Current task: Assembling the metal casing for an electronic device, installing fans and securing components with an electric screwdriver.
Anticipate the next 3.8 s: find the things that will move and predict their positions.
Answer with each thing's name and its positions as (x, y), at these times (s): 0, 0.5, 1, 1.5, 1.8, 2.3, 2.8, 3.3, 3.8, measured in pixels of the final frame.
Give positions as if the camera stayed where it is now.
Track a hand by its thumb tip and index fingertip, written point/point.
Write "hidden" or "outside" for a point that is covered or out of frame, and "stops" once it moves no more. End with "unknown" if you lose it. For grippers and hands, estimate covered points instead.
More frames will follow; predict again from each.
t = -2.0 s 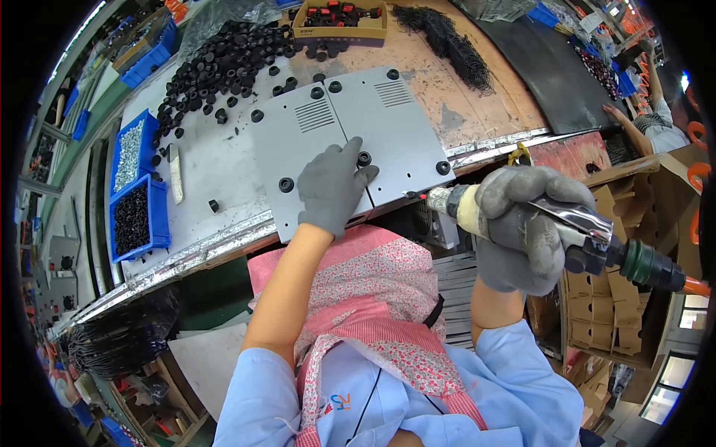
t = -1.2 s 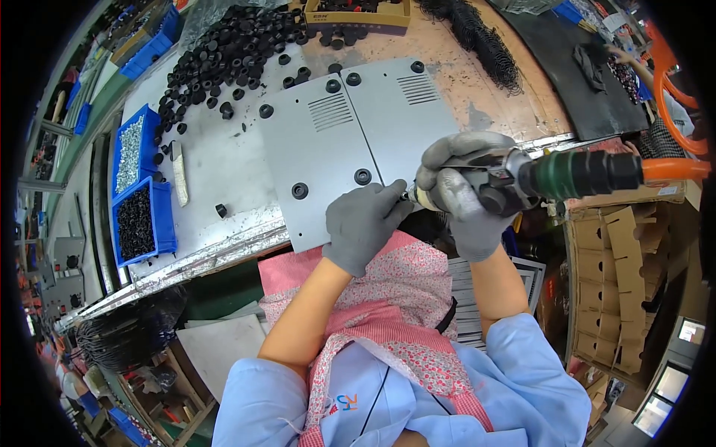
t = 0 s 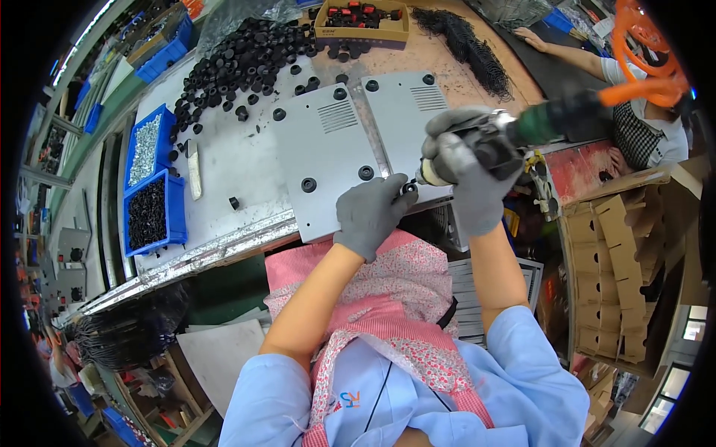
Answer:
pneumatic screwdriver: (490, 145) (538, 235) (532, 243) (529, 250) (536, 248) (528, 206) (464, 180) (445, 168) (494, 201)
left hand: (412, 199)/(401, 191) (361, 170)/(393, 172) (377, 199)/(400, 211) (381, 185)/(398, 220) (378, 193)/(404, 209) (372, 179)/(360, 164) (387, 216)/(381, 200) (391, 205)/(389, 193) (344, 179)/(358, 167)
right hand: (445, 141)/(450, 123) (513, 246)/(525, 184) (501, 260)/(527, 193) (494, 266)/(524, 204) (506, 262)/(533, 198) (486, 197)/(502, 149) (404, 180)/(420, 149) (404, 166)/(415, 141) (488, 195)/(468, 157)

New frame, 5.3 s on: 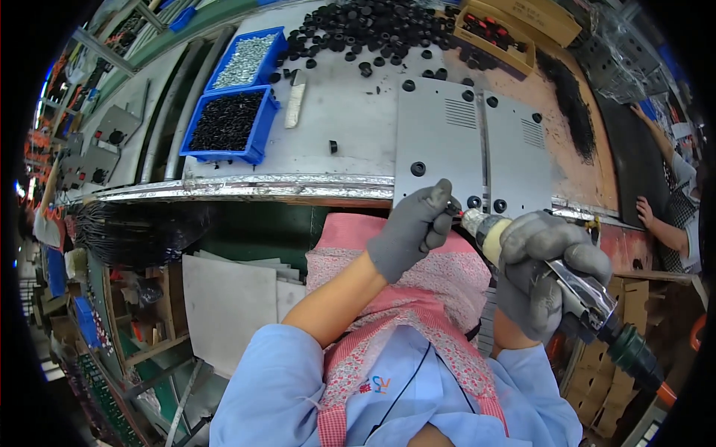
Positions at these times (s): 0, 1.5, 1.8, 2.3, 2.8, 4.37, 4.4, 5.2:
pneumatic screwdriver: (565, 285) (483, 181) (481, 179) (551, 297) (481, 247) (513, 283) (509, 282) (495, 279)
gray L-shaped metal casing: (441, 140) (441, 140) (441, 140) (477, 150) (480, 157) stops
left hand: (448, 182)/(453, 210) (413, 212)/(413, 193) (415, 209)/(416, 191) (451, 215)/(454, 193) (400, 167)/(446, 200) (463, 231)/(468, 231) (463, 231)/(468, 232) (461, 219)/(464, 231)
right hand: (544, 312)/(583, 251) (435, 181)/(451, 145) (432, 177)/(444, 143) (503, 284)/(539, 243) (471, 279)/(475, 252) (502, 285)/(526, 271) (496, 288)/(521, 273) (482, 288)/(511, 268)

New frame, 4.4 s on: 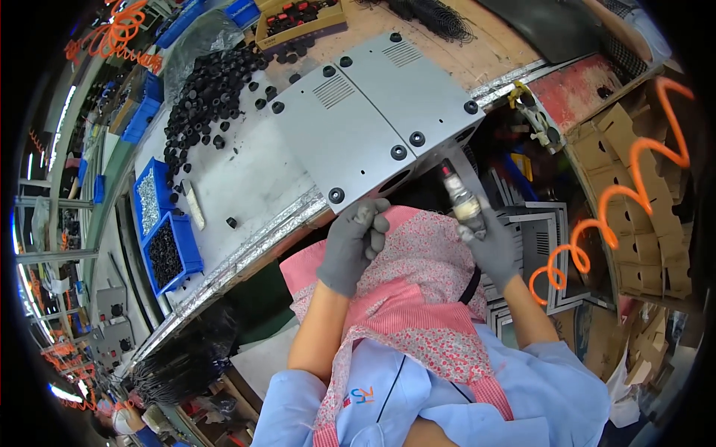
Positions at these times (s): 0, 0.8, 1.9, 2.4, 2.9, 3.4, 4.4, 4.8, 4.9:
pneumatic screwdriver: (470, 212) (450, 219) (462, 238) (465, 217) (463, 216) (433, 267) (406, 269) (411, 261) (410, 259)
gray L-shaped metal casing: (340, 132) (340, 132) (340, 132) (340, 132) (340, 132) (340, 132) (345, 129) (356, 118) (357, 117)
left hand: (369, 209)/(382, 203) (362, 200)/(378, 205) (385, 215)/(397, 207) (385, 217)/(395, 217) (383, 214)/(395, 209) (361, 207)/(376, 202) (346, 205)/(378, 199) (363, 196)/(395, 193) (363, 196)/(396, 194)
right hand: (459, 228)/(478, 194) (447, 237)/(462, 198) (455, 252)/(463, 219) (459, 235)/(472, 203) (456, 235)/(474, 200) (430, 289)/(442, 242) (409, 283)/(416, 247) (413, 277)/(426, 239) (411, 278)/(426, 237)

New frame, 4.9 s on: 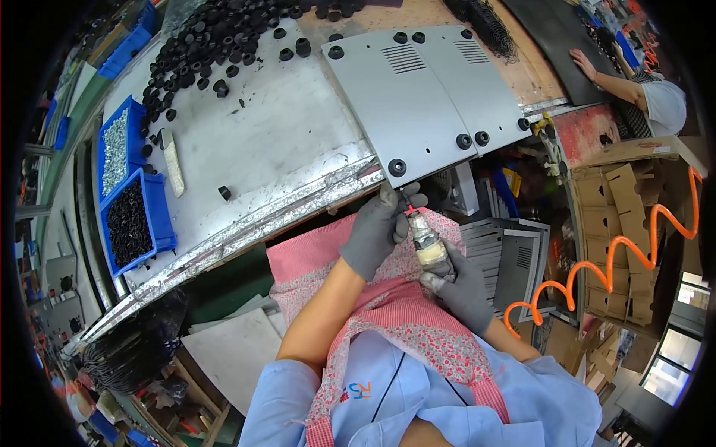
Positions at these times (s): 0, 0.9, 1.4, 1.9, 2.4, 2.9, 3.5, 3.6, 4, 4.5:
pneumatic screwdriver: (437, 263) (529, 233) (591, 157) (607, 137) stops
gray L-shaped metal casing: (403, 101) (384, 105) (414, 121) (346, 92) (318, 60) (323, 58) (304, 67) (303, 67) (302, 68) (304, 61)
gray L-shaped metal casing: (474, 87) (474, 87) (474, 87) (484, 92) (495, 83) (428, 61) (421, 58) stops
left hand: (387, 187)/(414, 189) (376, 195)/(384, 192) (383, 192)/(401, 169) (326, 175)/(309, 140) (366, 130)/(356, 125) (363, 83)/(347, 74) (378, 70)/(344, 71) (379, 69)/(345, 71) (379, 74)/(344, 76) (390, 74)/(366, 65)
right hand: (424, 279)/(439, 239) (499, 232)/(515, 196) (571, 151)/(574, 145) (496, 140)/(489, 146) (492, 109)/(495, 106) (421, 142)/(414, 124) (655, 231)/(661, 222) (662, 241)/(667, 236) (654, 237)/(657, 235) (638, 250)/(662, 236)

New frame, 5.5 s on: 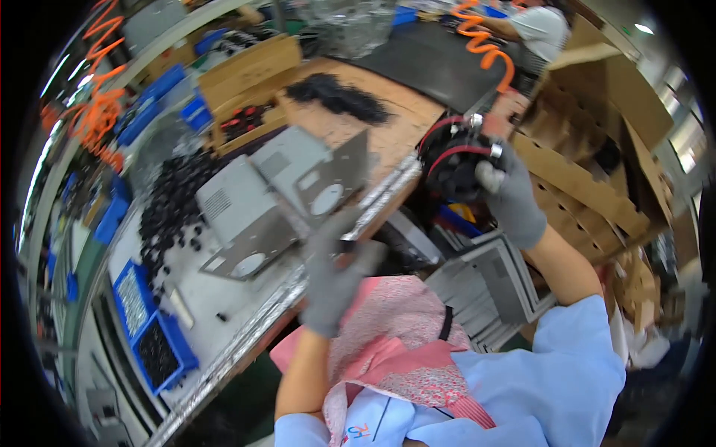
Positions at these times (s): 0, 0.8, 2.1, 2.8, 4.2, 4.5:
black fan with red wire: (453, 145) (344, 240) (313, 179) (323, 202) hidden (319, 199)
black fan with red wire: (459, 173) (347, 263) (316, 296) (320, 289) (243, 266) (255, 265)
left hand: (370, 248)/(348, 216) (370, 281)/(336, 232) (337, 303)/(311, 277) (335, 296)/(310, 273) (239, 262)/(238, 239) (210, 277)/(231, 244)
right hand: (478, 168)/(466, 138) (365, 279)/(335, 208) (328, 166)/(316, 165) (343, 148)/(325, 158) (277, 230)/(267, 212) (333, 180)/(313, 156)

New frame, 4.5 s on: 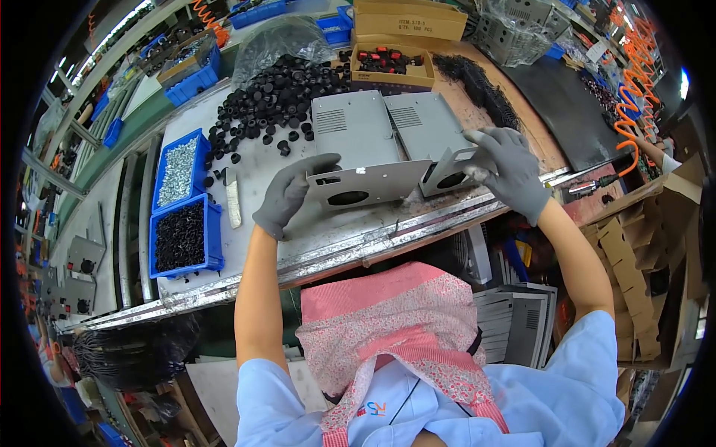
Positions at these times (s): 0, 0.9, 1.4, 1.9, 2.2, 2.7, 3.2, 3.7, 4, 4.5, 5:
black wire fan grille: hidden hidden (516, 138) (476, 182) (474, 173) (471, 189) (390, 222) (363, 228) (367, 221) stops
black wire fan grille: hidden hidden hidden (473, 185) (470, 175) (450, 187) (456, 183) stops
left hand: (309, 183)/(335, 163) (340, 220)/(324, 184) (346, 222)/(332, 188) (358, 211)/(333, 182) (364, 212)/(337, 186) (363, 212)/(340, 181) (350, 212)/(334, 178) (350, 229)/(347, 224) (353, 223)/(345, 214) (307, 253)/(304, 250) (202, 232)/(189, 219)
right hand: (476, 163)/(472, 131) (503, 147)/(529, 135) (504, 142)/(525, 132) (459, 193)/(491, 174) (457, 179)/(488, 165) (448, 197)/(488, 175) (378, 230)/(403, 201) (377, 225)/(376, 217) (380, 221)/(383, 212) (394, 218)/(394, 205) (440, 224)/(436, 210)

